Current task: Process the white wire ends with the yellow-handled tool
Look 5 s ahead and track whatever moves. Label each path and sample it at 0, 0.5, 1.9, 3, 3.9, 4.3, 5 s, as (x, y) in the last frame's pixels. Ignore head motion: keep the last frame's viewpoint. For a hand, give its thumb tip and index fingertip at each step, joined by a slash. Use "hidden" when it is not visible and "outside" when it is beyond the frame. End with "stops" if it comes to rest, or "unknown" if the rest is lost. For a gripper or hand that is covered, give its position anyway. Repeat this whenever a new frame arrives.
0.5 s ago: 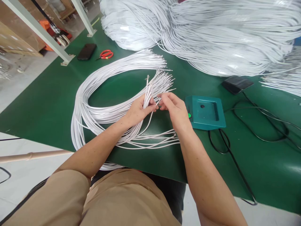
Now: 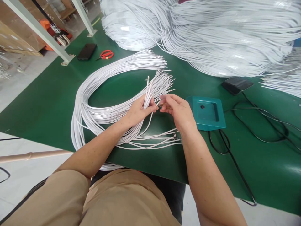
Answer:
left hand: (157, 107)/(152, 105) (158, 107)/(153, 105) (156, 109)/(159, 103) (155, 106)/(157, 98) (156, 111)/(152, 103) (157, 111)/(150, 105) (158, 109)/(150, 105)
right hand: (164, 96)/(160, 99) (161, 100)/(158, 101) (172, 104)/(169, 106) (144, 129)/(147, 135) (161, 95)/(161, 102) (158, 96)/(157, 105) (158, 101)/(156, 99)

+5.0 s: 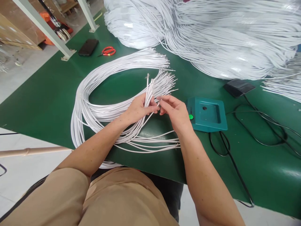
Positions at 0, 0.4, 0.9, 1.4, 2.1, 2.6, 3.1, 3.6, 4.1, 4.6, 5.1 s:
left hand: (160, 109)/(152, 105) (159, 108)/(162, 99) (160, 108)/(162, 99) (161, 108)/(162, 100) (159, 109)/(160, 104) (159, 106)/(158, 96) (157, 106)/(159, 100) (162, 109)/(156, 106) (162, 107)/(153, 105) (160, 107)/(154, 106) (158, 106)/(151, 104)
right hand: (161, 101)/(158, 99) (161, 104)/(164, 106) (161, 102)/(160, 106) (175, 105)/(174, 107) (185, 100)/(183, 98) (158, 109)/(156, 110) (154, 114)/(154, 121) (159, 101)/(160, 104) (163, 101)/(162, 103) (163, 100)/(164, 101) (164, 101)/(164, 104)

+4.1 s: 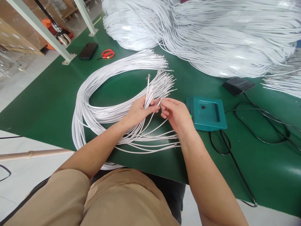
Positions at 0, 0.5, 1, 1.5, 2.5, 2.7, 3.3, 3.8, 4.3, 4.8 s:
left hand: (160, 107)/(152, 105) (158, 107)/(153, 106) (157, 106)/(150, 105) (161, 108)/(164, 99) (158, 109)/(160, 102) (157, 109)/(160, 104) (158, 108)/(157, 103) (158, 108)/(156, 103) (159, 108)/(153, 106) (158, 106)/(153, 105)
right hand: (161, 101)/(160, 103) (161, 100)/(162, 101) (162, 101)/(163, 104) (164, 102)/(162, 106) (174, 104)/(171, 106) (176, 102)/(176, 98) (148, 119)/(148, 122) (158, 105)/(158, 109) (161, 100)/(161, 104) (161, 101)/(160, 100)

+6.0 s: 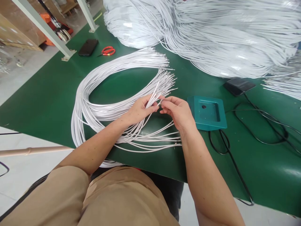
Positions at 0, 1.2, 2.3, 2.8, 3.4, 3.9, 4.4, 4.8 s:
left hand: (159, 108)/(162, 98) (159, 107)/(161, 98) (158, 104)/(157, 99) (160, 108)/(157, 103) (162, 105)/(154, 104) (161, 106)/(154, 105) (160, 106)/(161, 93) (161, 107)/(165, 99)
right hand: (160, 103)/(162, 105) (177, 103)/(171, 105) (144, 120)/(144, 122) (163, 99)/(164, 100) (163, 98)/(163, 103) (163, 100)/(164, 99) (164, 96)/(162, 98) (165, 104)/(163, 107)

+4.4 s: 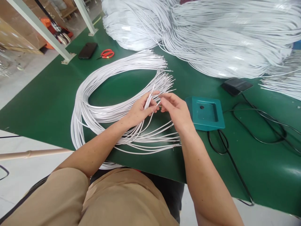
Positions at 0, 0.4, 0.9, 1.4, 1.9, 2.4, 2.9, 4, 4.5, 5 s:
left hand: (158, 107)/(159, 94) (159, 108)/(163, 100) (159, 108)/(162, 99) (157, 109)/(160, 99) (156, 110)/(159, 100) (155, 109)/(157, 99) (156, 106)/(157, 103) (159, 110)/(151, 107) stops
right hand: (162, 98)/(160, 99) (163, 105)/(161, 108) (163, 103)/(160, 107) (174, 107)/(170, 104) (173, 105)/(169, 106) (184, 99)/(186, 92) (143, 127)/(146, 131) (157, 100)/(163, 101) (162, 97)/(159, 101) (159, 100)/(157, 100)

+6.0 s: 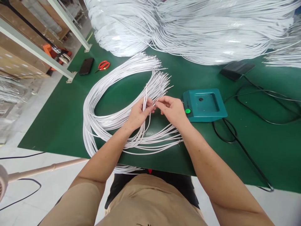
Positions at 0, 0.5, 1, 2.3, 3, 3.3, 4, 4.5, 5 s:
left hand: (155, 107)/(152, 104) (158, 107)/(158, 98) (157, 108)/(157, 99) (153, 105)/(154, 100) (160, 110)/(152, 108) (158, 109)/(149, 108) (159, 107)/(149, 108) (155, 108)/(156, 96) (154, 107)/(157, 96)
right hand: (156, 102)/(155, 104) (165, 101)/(163, 100) (175, 102)/(171, 105) (146, 128)/(148, 130) (156, 99)/(161, 104) (166, 87)/(165, 94) (156, 102)/(157, 100) (156, 101)/(157, 101) (158, 103)/(157, 104)

